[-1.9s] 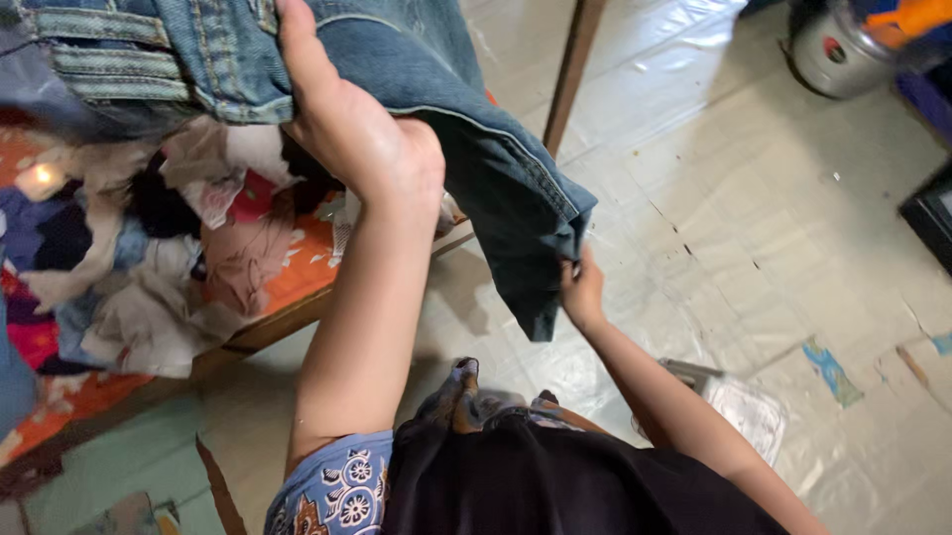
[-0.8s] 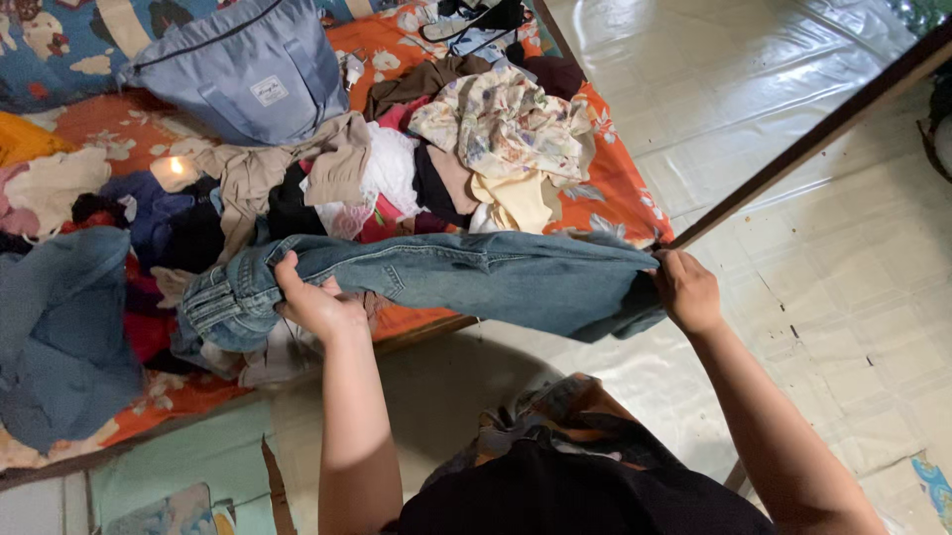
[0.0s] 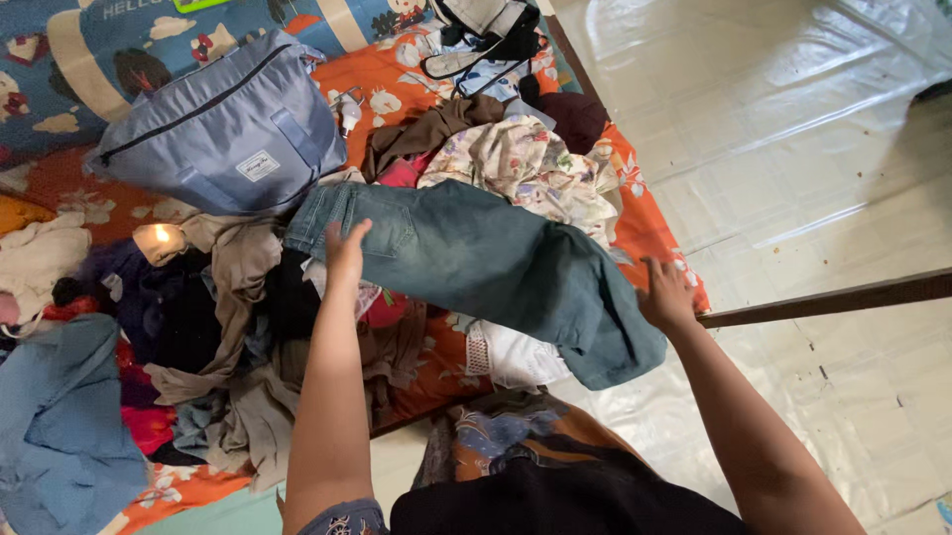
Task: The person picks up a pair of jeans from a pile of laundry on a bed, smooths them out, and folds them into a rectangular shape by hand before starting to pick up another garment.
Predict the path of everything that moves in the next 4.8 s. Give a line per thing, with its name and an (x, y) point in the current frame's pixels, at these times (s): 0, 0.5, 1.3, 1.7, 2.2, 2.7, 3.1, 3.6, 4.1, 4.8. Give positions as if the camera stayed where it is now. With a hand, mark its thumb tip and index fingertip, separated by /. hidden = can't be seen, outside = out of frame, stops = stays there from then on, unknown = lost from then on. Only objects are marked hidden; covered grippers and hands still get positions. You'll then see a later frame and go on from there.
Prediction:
blue denim jeans: (483, 260) (483, 256) (474, 272) (493, 273) (500, 265) (488, 261) (504, 262) (498, 269) (488, 260) (435, 236)
left hand: (365, 221)/(333, 217) (420, 217)/(401, 195) (443, 208)/(438, 184) (441, 204)/(439, 183) (443, 204)/(450, 196) (435, 231)/(450, 226) (431, 240)/(442, 235) (330, 220)/(287, 219) (305, 209)/(302, 202) (256, 179)/(254, 158)
right hand: (636, 292)/(645, 260) (632, 348)/(651, 326) (616, 332)/(634, 311) (693, 312)/(691, 305) (678, 302)/(689, 273) (520, 241)/(512, 217) (459, 247)/(444, 217) (464, 255)/(447, 224) (459, 259)/(442, 225) (393, 258)/(380, 211)

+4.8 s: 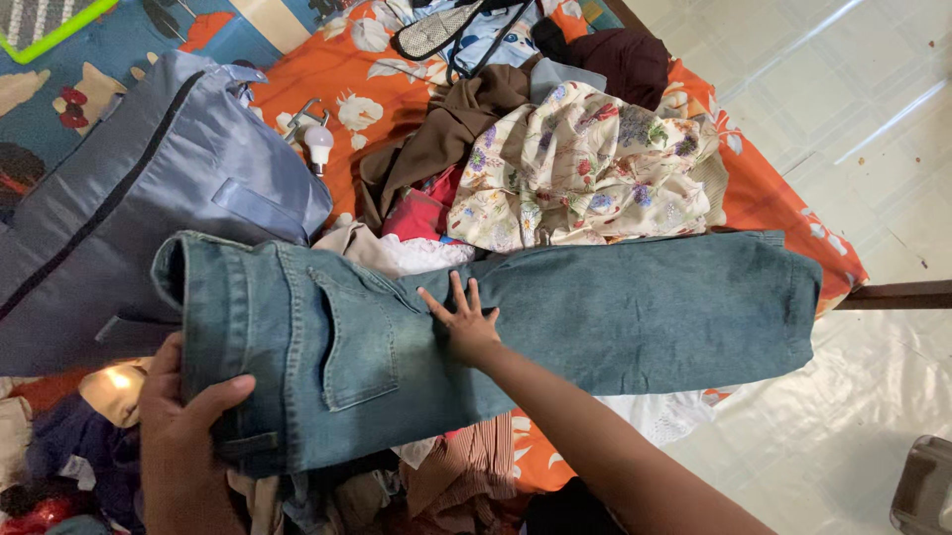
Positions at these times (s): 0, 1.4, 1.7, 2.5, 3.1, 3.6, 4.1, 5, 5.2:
blue denim jeans: (521, 320) (608, 295) (631, 298) (642, 285) (641, 284) (645, 286) (664, 273) (662, 276) (656, 278)
left hand: (244, 383)/(225, 338) (687, 333)/(697, 302) (530, 274)/(503, 248) (580, 255)/(543, 239) (605, 249)/(572, 233) (608, 251)/(576, 228) (616, 243)/(590, 225) (584, 270)/(584, 219) (594, 270)/(580, 227)
right hand: (455, 340)/(417, 285) (685, 303)/(686, 285) (708, 278)/(712, 268) (771, 265)/(798, 268) (791, 235)/(782, 274) (778, 240)/(763, 228) (700, 280)/(719, 234) (726, 259)/(742, 218) (700, 275)/(718, 240)

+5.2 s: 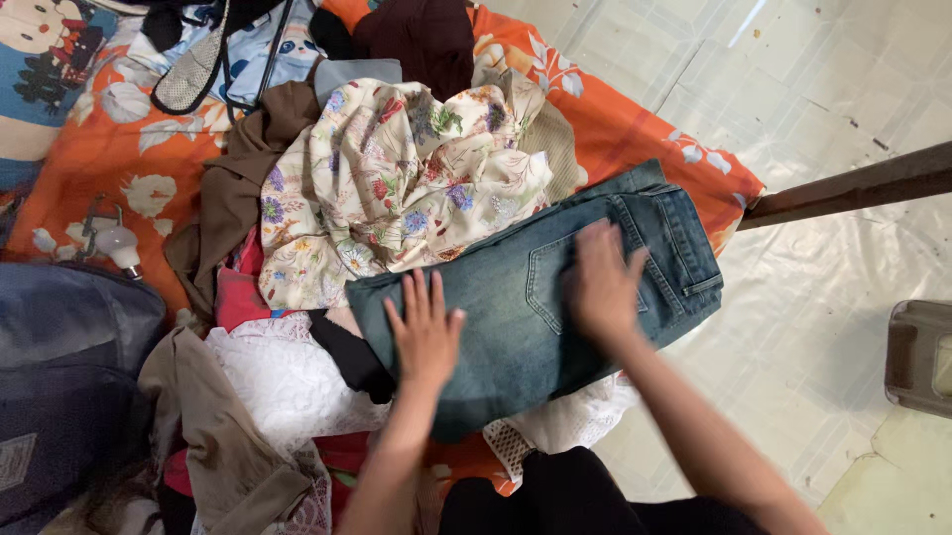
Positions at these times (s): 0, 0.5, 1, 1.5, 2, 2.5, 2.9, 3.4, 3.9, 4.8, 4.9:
blue denim jeans: (528, 297) (527, 291) (530, 303) (535, 305) (534, 307) (530, 290) (528, 305) (523, 310) (518, 319) (528, 302) (527, 311)
left hand: (463, 309)/(435, 272) (497, 384)/(465, 325) (466, 393)/(436, 348) (493, 312)/(495, 265) (369, 343)/(358, 307) (522, 359)/(501, 307) (462, 409)/(436, 350) (410, 385)/(381, 368) (430, 391)/(400, 366) (479, 381)/(441, 348) (445, 382)/(423, 345)
right hand: (575, 277)/(582, 237) (551, 333)/(560, 270) (590, 299)/(607, 239) (575, 261)/(578, 206) (624, 226)/(625, 187) (505, 352)/(510, 300) (552, 330)/(573, 273) (574, 324)/(594, 286) (568, 338)/(585, 296) (500, 263)/(499, 252) (518, 266)/(514, 244)

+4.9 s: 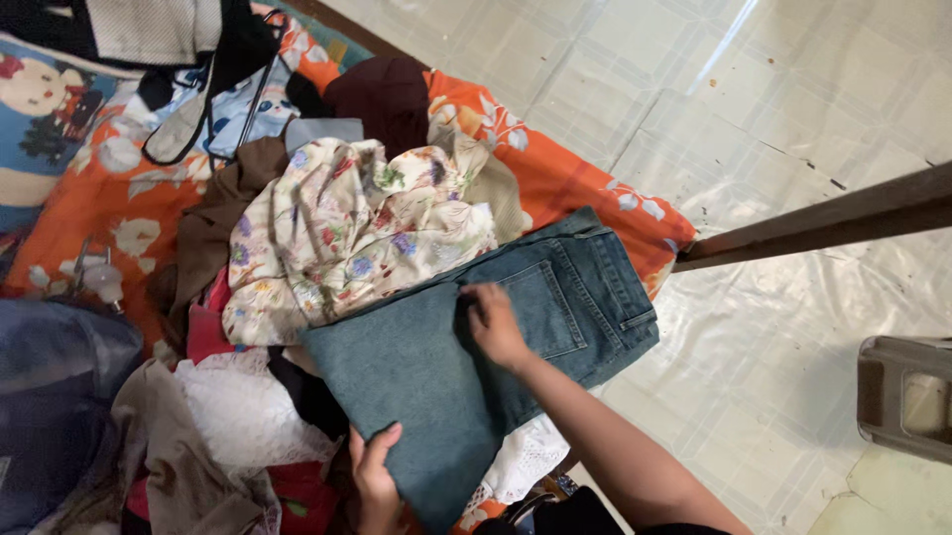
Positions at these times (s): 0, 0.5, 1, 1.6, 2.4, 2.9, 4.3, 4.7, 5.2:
blue denim jeans: (473, 354) (472, 352) (470, 354) (489, 340) (512, 310) (529, 308) (557, 303) (555, 305) (555, 295)
left hand: (390, 424)/(377, 387) (373, 425)/(368, 388) (370, 427)/(369, 395) (405, 430)/(404, 394) (498, 381)/(464, 334) (598, 342)/(554, 286) (536, 306)/(535, 264) (540, 314)/(534, 267) (543, 325)/(528, 266)
right hand: (468, 311)/(463, 291) (479, 302)/(460, 287) (461, 295)/(460, 278) (423, 333)/(439, 288) (511, 410)/(499, 385) (580, 302)/(565, 297) (551, 257)/(581, 214) (529, 255)/(544, 211) (548, 300)/(593, 270)

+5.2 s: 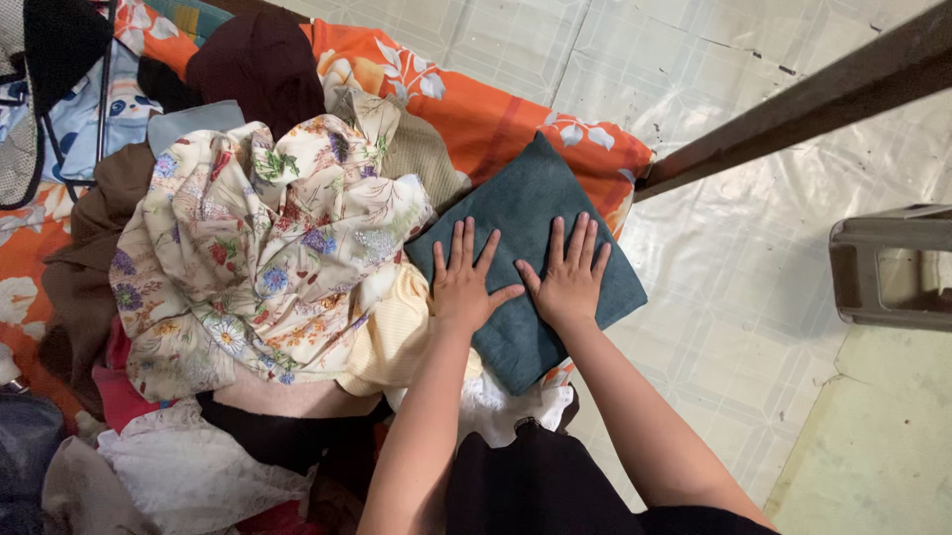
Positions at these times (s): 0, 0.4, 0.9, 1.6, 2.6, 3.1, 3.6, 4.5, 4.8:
blue denim jeans: (528, 256) (531, 251) (529, 256) (522, 259) (540, 324) (500, 421) outside outside outside
left hand: (521, 289)/(494, 230) (521, 283)/(499, 249) (544, 359)/(483, 298) (513, 335)/(449, 319) (500, 382)/(501, 352) (447, 490)/(452, 441) outside outside outside
right hand: (521, 263)/(563, 220) (529, 286)/(566, 253) (526, 312)/(568, 261) (585, 273)/(613, 258) (619, 342)/(616, 331) (599, 417)/(592, 397) (380, 485)/(376, 447) outside outside/(16, 491)

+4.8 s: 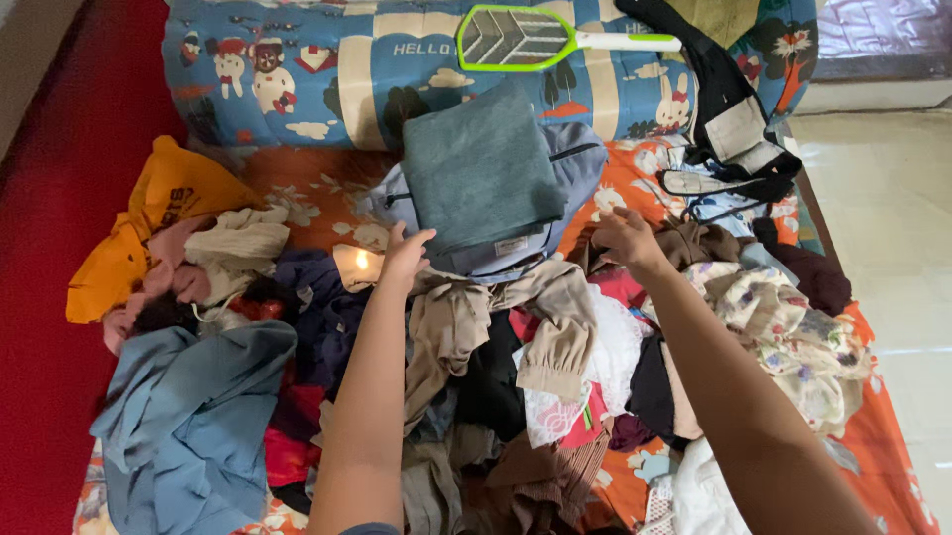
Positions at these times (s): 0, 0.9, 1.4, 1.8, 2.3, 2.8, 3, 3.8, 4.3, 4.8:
beige garment: (454, 315) (454, 315) (468, 321) (492, 340) (522, 356) (540, 377) (564, 405) outside outside outside
left hand: (433, 233)/(402, 222) (498, 349)/(485, 329) (488, 348)/(464, 337) (536, 409)/(538, 397) (601, 477)/(604, 469) (584, 380)/(583, 356) (624, 425)/(609, 385) outside outside outside
right hand: (607, 214)/(611, 209) (646, 353)/(633, 348) (636, 378)/(624, 375) (602, 387)/(590, 384) (585, 413)/(577, 408) (649, 460)/(628, 441) (679, 508)/(658, 481) outside outside outside

